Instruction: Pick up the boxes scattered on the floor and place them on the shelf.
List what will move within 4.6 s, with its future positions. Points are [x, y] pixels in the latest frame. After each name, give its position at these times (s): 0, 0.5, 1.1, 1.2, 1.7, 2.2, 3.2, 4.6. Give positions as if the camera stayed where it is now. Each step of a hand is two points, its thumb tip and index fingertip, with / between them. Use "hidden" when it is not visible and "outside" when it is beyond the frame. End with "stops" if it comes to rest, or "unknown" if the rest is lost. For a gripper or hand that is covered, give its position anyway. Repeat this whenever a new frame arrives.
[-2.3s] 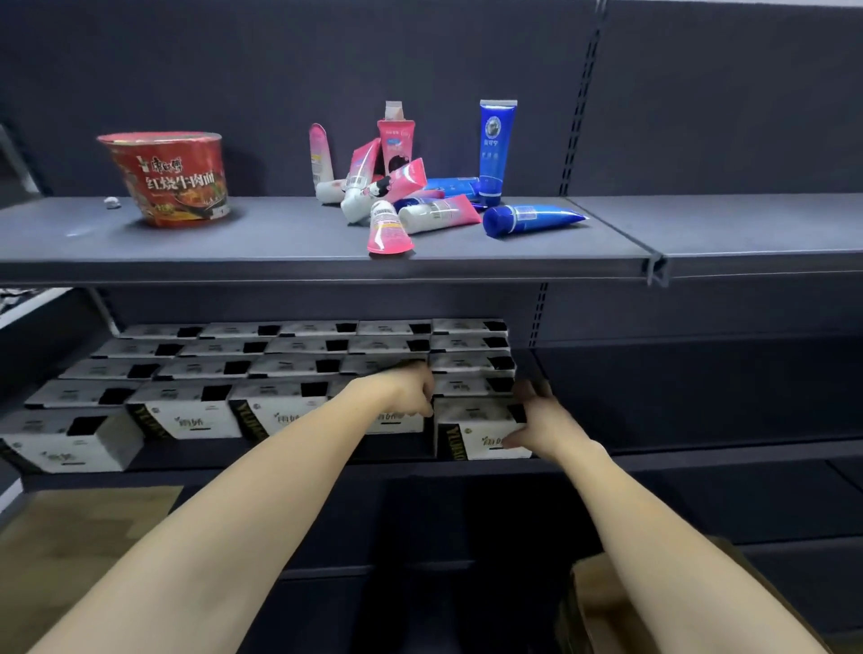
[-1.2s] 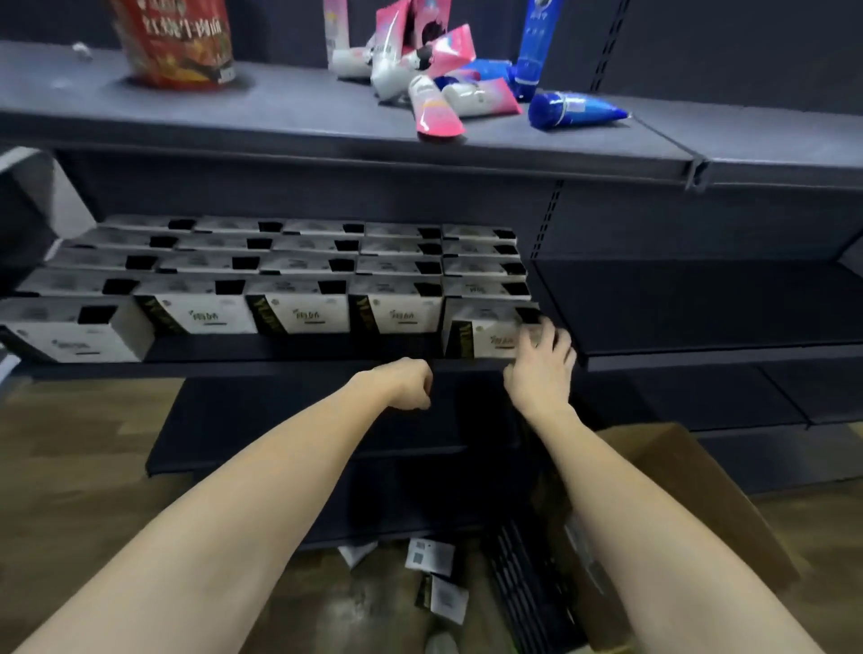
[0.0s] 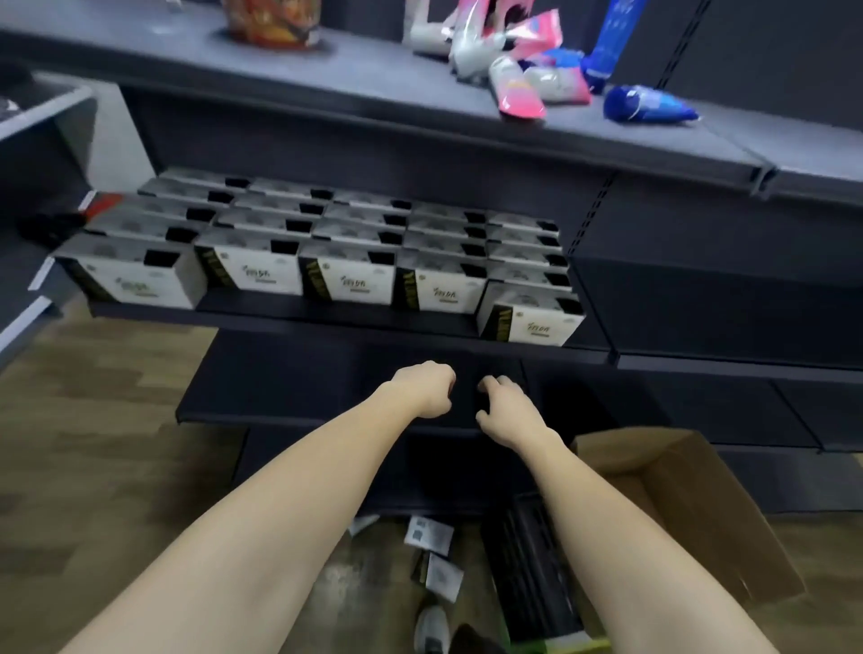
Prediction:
white and black tissue pack: [440, 576] [440, 576] [440, 576] [440, 576] [440, 576] [428, 576] [361, 501] [363, 292]
left hand: [442, 399]/[446, 396] [387, 515]/[389, 505] [418, 599]/[411, 584] [424, 604]/[416, 587] [417, 606]/[412, 590] [413, 613]/[407, 594] [347, 532]/[355, 483] [341, 307]/[354, 241]
right hand: [482, 412]/[482, 386] [431, 540]/[431, 518] [448, 590]/[451, 563] [451, 599]/[454, 571] [438, 602]/[444, 571] [430, 595]/[442, 564] [389, 532]/[376, 479] [399, 295]/[395, 250]

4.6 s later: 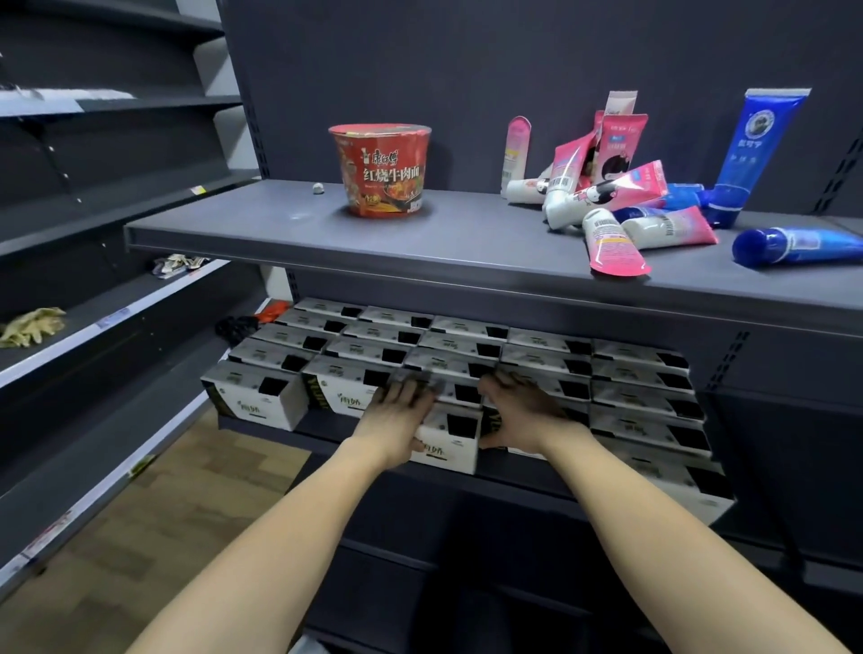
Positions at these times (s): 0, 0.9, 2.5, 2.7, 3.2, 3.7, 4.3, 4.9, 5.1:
white and black tissue pack: outside outside outside outside outside outside outside [396, 537] [371, 494]
left hand: [420, 446]/[439, 378] [403, 543]/[415, 514] outside outside outside outside outside/[350, 625] [343, 568]/[348, 514] [331, 530]/[331, 472]
right hand: [480, 442]/[480, 390] [472, 582]/[473, 546] outside outside outside outside outside/[411, 639] [359, 538]/[381, 539] [349, 469]/[367, 470]

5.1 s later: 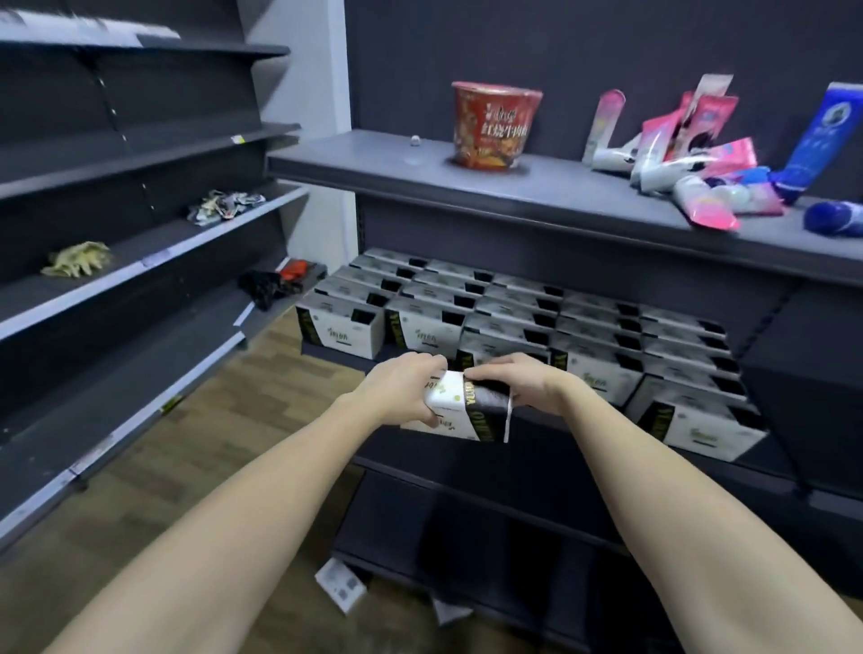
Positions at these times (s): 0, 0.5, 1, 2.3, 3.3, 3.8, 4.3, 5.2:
white and black tissue pack: [460, 407] [420, 349] [407, 327] [411, 342] stops
left hand: [441, 425]/[440, 380] [398, 359]/[401, 324] [401, 334]/[394, 287] [337, 316]/[345, 304] [290, 439]/[296, 430] [255, 608]/[253, 601] outside outside
right hand: [464, 375]/[467, 383] [463, 308]/[458, 310] [465, 312]/[454, 303] [394, 331]/[397, 303] [318, 448]/[322, 439] [281, 578]/[285, 567] outside/[301, 642] outside

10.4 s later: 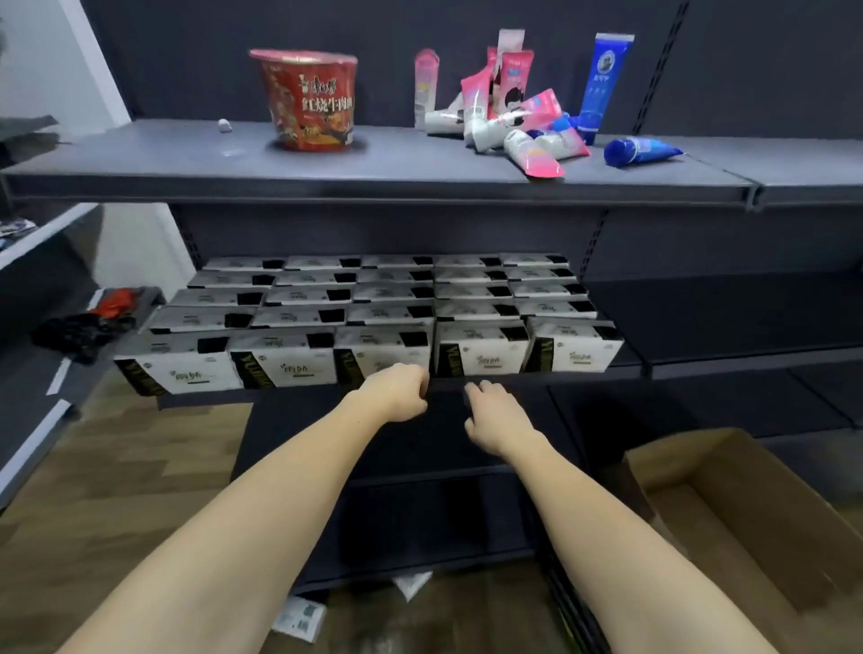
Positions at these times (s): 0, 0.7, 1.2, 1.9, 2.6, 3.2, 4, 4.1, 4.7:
white and black tissue pack: [411, 584] [411, 584] [411, 584] [406, 586] [401, 596] [407, 604] [298, 607] [277, 581] [253, 399]
left hand: [423, 401]/[421, 396] [368, 542]/[368, 539] [373, 625]/[364, 619] [393, 637]/[387, 631] [391, 650]/[386, 646] outside [290, 650]/[265, 617] [274, 632]/[242, 574] [251, 445]/[221, 400]
right hand: [469, 419]/[468, 394] [424, 547]/[420, 531] [414, 609]/[398, 594] [418, 613]/[409, 598] [398, 640]/[397, 638] [408, 632]/[383, 616] [323, 602]/[305, 572] [307, 580]/[287, 548] [287, 423]/[264, 342]

